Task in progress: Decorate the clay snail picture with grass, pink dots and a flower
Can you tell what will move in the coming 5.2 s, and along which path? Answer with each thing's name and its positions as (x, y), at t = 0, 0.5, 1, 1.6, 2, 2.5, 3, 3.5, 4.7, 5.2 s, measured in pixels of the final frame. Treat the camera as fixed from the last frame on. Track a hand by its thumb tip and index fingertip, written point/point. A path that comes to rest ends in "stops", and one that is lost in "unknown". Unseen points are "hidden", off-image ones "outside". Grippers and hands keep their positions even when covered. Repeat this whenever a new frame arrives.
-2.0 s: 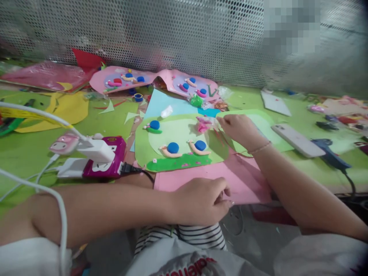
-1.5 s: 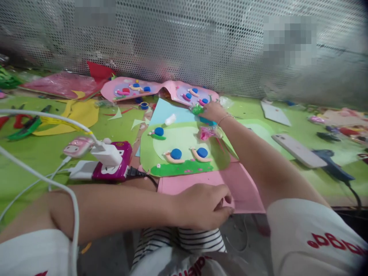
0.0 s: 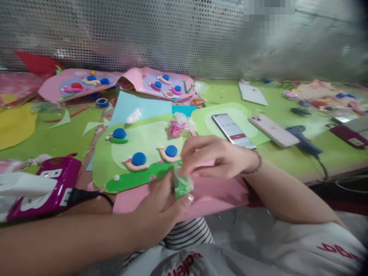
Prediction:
clear bag of green clay: (183, 185) (175, 182) (173, 183) (171, 181) (181, 187) (182, 187) (184, 188) (185, 190) (196, 207) (196, 208)
right hand: (197, 173)/(189, 176) (189, 177)/(189, 180) (186, 174)/(183, 178) (184, 167)/(183, 173) (186, 176)/(190, 182) (187, 175)/(186, 179) (190, 175)/(192, 182) (187, 177)/(190, 183) (171, 169)/(169, 172) (178, 171)/(170, 172)

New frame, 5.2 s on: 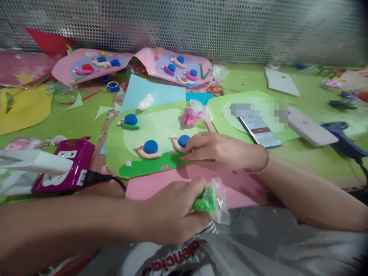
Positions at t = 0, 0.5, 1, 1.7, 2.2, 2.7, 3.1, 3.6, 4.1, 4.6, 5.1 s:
clear bag of green clay: (209, 201) (212, 210) (212, 210) (212, 212) (211, 213) (212, 219) (212, 214) (213, 216) stops
pink sculpting tool: (208, 126) (208, 126) (208, 126) (208, 126) (208, 126) (206, 121) (235, 81) (212, 136) (200, 143) (205, 141) (203, 143)
left hand: (209, 214)/(204, 203) (207, 226)/(202, 215) (206, 226)/(201, 215) (206, 225)/(200, 216) (205, 225)/(201, 216) (200, 221)/(202, 201) (202, 219)/(199, 201) (202, 218)/(202, 199) (202, 218)/(201, 204) (204, 217)/(202, 203) (204, 214)/(201, 206)
right hand: (192, 162)/(182, 163) (194, 176)/(184, 166) (193, 180)/(186, 163) (194, 181)/(185, 165) (212, 119)/(212, 125) (211, 126)/(213, 132) (233, 105)/(218, 97) (201, 141)/(194, 156) (194, 150)/(193, 152) (187, 144)/(198, 147) (187, 146)/(196, 150)

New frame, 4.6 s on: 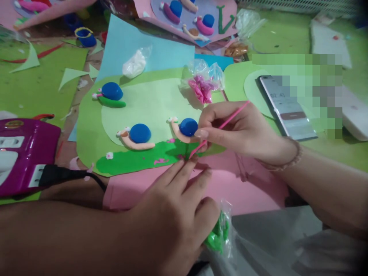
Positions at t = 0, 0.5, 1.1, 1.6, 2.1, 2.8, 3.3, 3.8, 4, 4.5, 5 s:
pink sculpting tool: (219, 129) (216, 131) (215, 133) (214, 131) (215, 130) (215, 129) (214, 127) (209, 124) stops
right hand: (192, 133)/(209, 138) (192, 137)/(205, 143) (194, 140)/(203, 145) (194, 138)/(201, 144) (194, 137)/(202, 144) (193, 136)/(201, 143) (191, 129)/(201, 136) (186, 133)/(205, 119) (184, 133)/(203, 119) (183, 131)/(203, 117) (187, 124)/(204, 116)

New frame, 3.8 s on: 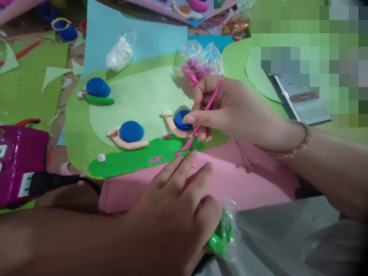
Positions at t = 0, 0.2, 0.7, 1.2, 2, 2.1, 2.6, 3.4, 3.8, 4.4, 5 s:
pink sculpting tool: (203, 114) (202, 114) (202, 113) (203, 113) (205, 111) (204, 111) (202, 113) (196, 112) (198, 114) (194, 131) (191, 134)
left hand: (207, 225)/(203, 207) (205, 224)/(203, 208) (206, 226)/(205, 206) (207, 230)/(205, 206) (206, 230)/(205, 207) (206, 231)/(205, 207) (205, 233)/(203, 207) (209, 225)/(205, 208) stops
right hand: (180, 127)/(200, 109) (178, 127)/(199, 110) (177, 125)/(198, 108) (180, 117)/(199, 106) (184, 113)/(201, 105) (181, 117)/(199, 106) (179, 121)/(198, 107) (184, 103)/(187, 122) (186, 113)/(186, 118) (183, 132)/(180, 131) (182, 132)/(181, 136)

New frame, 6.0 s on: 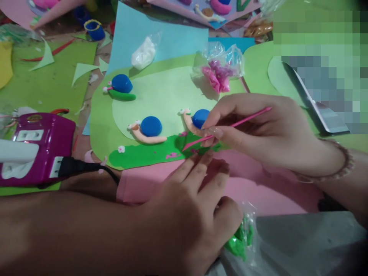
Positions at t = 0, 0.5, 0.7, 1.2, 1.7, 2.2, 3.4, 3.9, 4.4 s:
pink sculpting tool: (227, 128) (224, 127) (225, 127) (220, 126) (217, 122) (218, 119) (218, 120) (224, 116) (228, 120)
right hand: (211, 127)/(208, 130) (210, 128)/(205, 130) (210, 128)/(206, 131) (208, 126)/(203, 129) (208, 121)/(210, 114) (206, 119)/(213, 116) (207, 119)/(215, 113) (210, 115)/(218, 109) (212, 121)/(218, 115)

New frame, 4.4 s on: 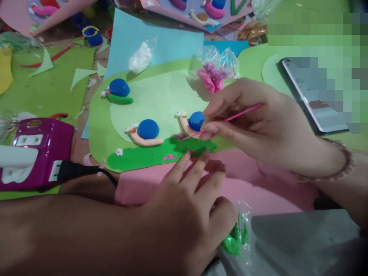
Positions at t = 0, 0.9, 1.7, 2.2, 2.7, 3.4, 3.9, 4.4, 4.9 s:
pink sculpting tool: (221, 122) (226, 143) (223, 141) (221, 135) (220, 133) (217, 132) (221, 130) (216, 132) (219, 129)
right hand: (206, 124)/(211, 117) (209, 147)/(201, 146) (206, 148)/(196, 147) (204, 144)/(197, 142) (203, 143)/(198, 139) (201, 142)/(196, 140) (203, 141)/(198, 137) stops

